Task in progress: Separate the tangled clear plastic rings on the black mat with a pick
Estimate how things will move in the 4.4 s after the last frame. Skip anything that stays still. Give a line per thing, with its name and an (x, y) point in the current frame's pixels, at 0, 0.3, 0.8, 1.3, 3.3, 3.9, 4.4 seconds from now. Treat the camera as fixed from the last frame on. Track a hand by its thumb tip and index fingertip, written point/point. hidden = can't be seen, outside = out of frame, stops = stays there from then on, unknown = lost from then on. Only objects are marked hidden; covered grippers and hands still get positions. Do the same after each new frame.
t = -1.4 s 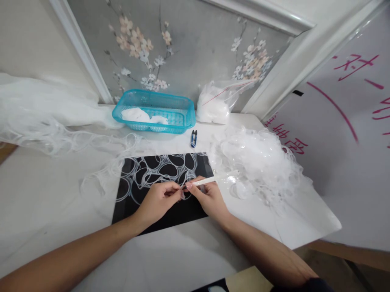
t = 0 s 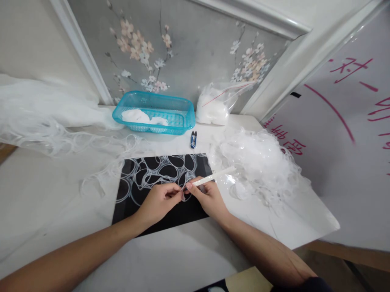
white pick tool: (209, 178) (209, 178) (208, 177) (208, 177) (321, 180) hidden hidden
tangled clear plastic lattice: (157, 174) (157, 174) (156, 175) (157, 175) (147, 175) stops
bunch of white plastic rings: (185, 193) (185, 193) (185, 193) (185, 193) (181, 200) hidden hidden
left hand: (185, 192)/(185, 201) (184, 192)/(184, 201) (184, 194)/(185, 201) (185, 193)/(184, 201) (179, 190)/(178, 197) unknown
right hand: (188, 184)/(187, 191) (188, 184)/(187, 191) (188, 184)/(186, 191) (187, 183)/(187, 191) (282, 152)/(274, 153) unknown

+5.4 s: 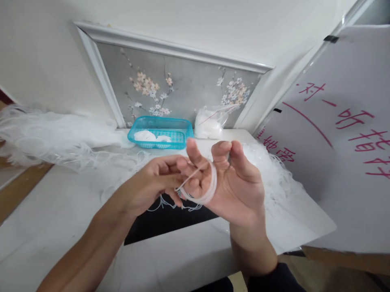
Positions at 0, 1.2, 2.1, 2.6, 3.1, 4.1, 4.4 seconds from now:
white pick tool: (230, 152) (279, 163) (276, 152) (215, 150) (152, 193) (213, 167) (226, 153)
tangled clear plastic lattice: (171, 204) (171, 204) (171, 204) (171, 204) (146, 192) hidden hidden
bunch of white plastic rings: (197, 182) (188, 170) (179, 166) (117, 191) (56, 144) (105, 155) (85, 138)
left hand: (189, 177)/(194, 168) (184, 195)/(188, 183) (171, 186)/(170, 201) (114, 163)/(116, 192) (58, 131)/(58, 109) unknown
right hand: (228, 139)/(203, 163) (288, 144)/(226, 155) (287, 131)/(228, 143) (202, 178)/(197, 179) (148, 225)/(149, 222) (200, 167)/(197, 168) (185, 143)/(182, 141)

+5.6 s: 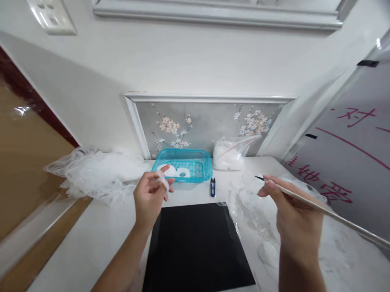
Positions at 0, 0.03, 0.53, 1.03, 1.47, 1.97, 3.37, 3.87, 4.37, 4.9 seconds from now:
white pick tool: (317, 208) (321, 207) outside outside outside outside hidden hidden (242, 226) outside
bunch of white plastic rings: (163, 179) (168, 174) (185, 169) (185, 166) (186, 169) (186, 170) (184, 172) stops
left hand: (169, 176)/(162, 176) (172, 172)/(167, 171) (187, 167)/(186, 164) (186, 164)/(185, 160) (185, 170)/(182, 169) (187, 169)/(184, 169) (190, 172)/(189, 169) (175, 169)/(174, 165) (99, 189)/(105, 189) (149, 230)/(139, 234)
right hand: (264, 179)/(264, 176) (268, 179)/(268, 175) (349, 184)/(351, 176) (374, 189)/(389, 184) (387, 193)/outside outside unknown

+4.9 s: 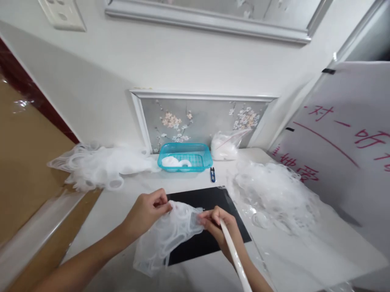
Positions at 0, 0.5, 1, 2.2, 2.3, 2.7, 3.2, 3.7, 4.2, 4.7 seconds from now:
white pick tool: (234, 253) (281, 164) (269, 227) (224, 190) (220, 202) (192, 226) (189, 225) (197, 261) (211, 229) (213, 233)
clear plastic sheet of rings: (166, 235) (189, 178) (208, 227) (197, 204) (196, 206) (203, 205) stops
left hand: (171, 204)/(162, 208) (139, 159)/(127, 166) (176, 280)/(164, 266) (169, 198)/(167, 187) (169, 219)/(168, 205) (168, 245)/(168, 222) (166, 249)/(169, 249) (170, 253)/(173, 252) (175, 260)/(178, 252) (188, 267)/(190, 253)
right hand: (201, 220)/(217, 227) (245, 151)/(260, 155) (250, 210)/(264, 216) (220, 180)/(224, 182) (213, 188)/(212, 193) (174, 230)/(172, 230) (175, 237)/(174, 240) (178, 249)/(173, 250) (194, 233)/(189, 234) (195, 238)/(191, 238)

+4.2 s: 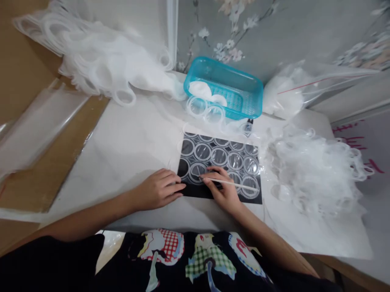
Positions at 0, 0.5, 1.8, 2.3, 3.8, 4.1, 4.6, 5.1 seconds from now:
white pick tool: (228, 182) (226, 185) (242, 198) (253, 191) (245, 186) (244, 187) (323, 192) (264, 191)
left hand: (181, 193)/(185, 187) (191, 200)/(195, 190) (214, 210)/(215, 194) (219, 206)/(216, 195) (218, 203)/(216, 195) (217, 202)/(217, 195) (219, 201)/(217, 194) (229, 209)/(232, 199)
right hand: (206, 178)/(200, 177) (205, 182)/(200, 180) (224, 187)/(217, 185) (233, 185)/(227, 183) (226, 186)/(220, 185) (225, 186)/(220, 185) (291, 169)/(281, 163) (243, 187)/(236, 185)

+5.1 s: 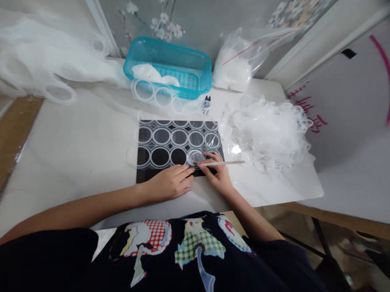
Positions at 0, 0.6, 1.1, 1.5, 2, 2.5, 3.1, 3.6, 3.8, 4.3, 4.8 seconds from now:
white pick tool: (219, 164) (272, 143) (240, 165) (235, 179) (235, 137) (231, 140) (209, 137) (208, 139) (208, 140) (220, 122) (196, 134)
left hand: (191, 189)/(193, 179) (198, 190)/(194, 177) (210, 192)/(211, 179) (212, 191)/(212, 176) (215, 172)/(213, 158) (211, 169)/(208, 155) (198, 176)/(194, 153) (195, 175)/(193, 154) (195, 176)/(193, 155) (189, 181)/(192, 155) (180, 177)/(180, 155)
right hand: (201, 165)/(195, 164) (248, 139)/(239, 134) (221, 164)/(216, 163) (218, 169)/(212, 168) (222, 137)/(217, 139) (214, 144)/(210, 144) (197, 141)/(193, 142) (198, 141)/(195, 142) (198, 143)/(194, 144) (203, 115)/(197, 115) (181, 141)/(177, 142)

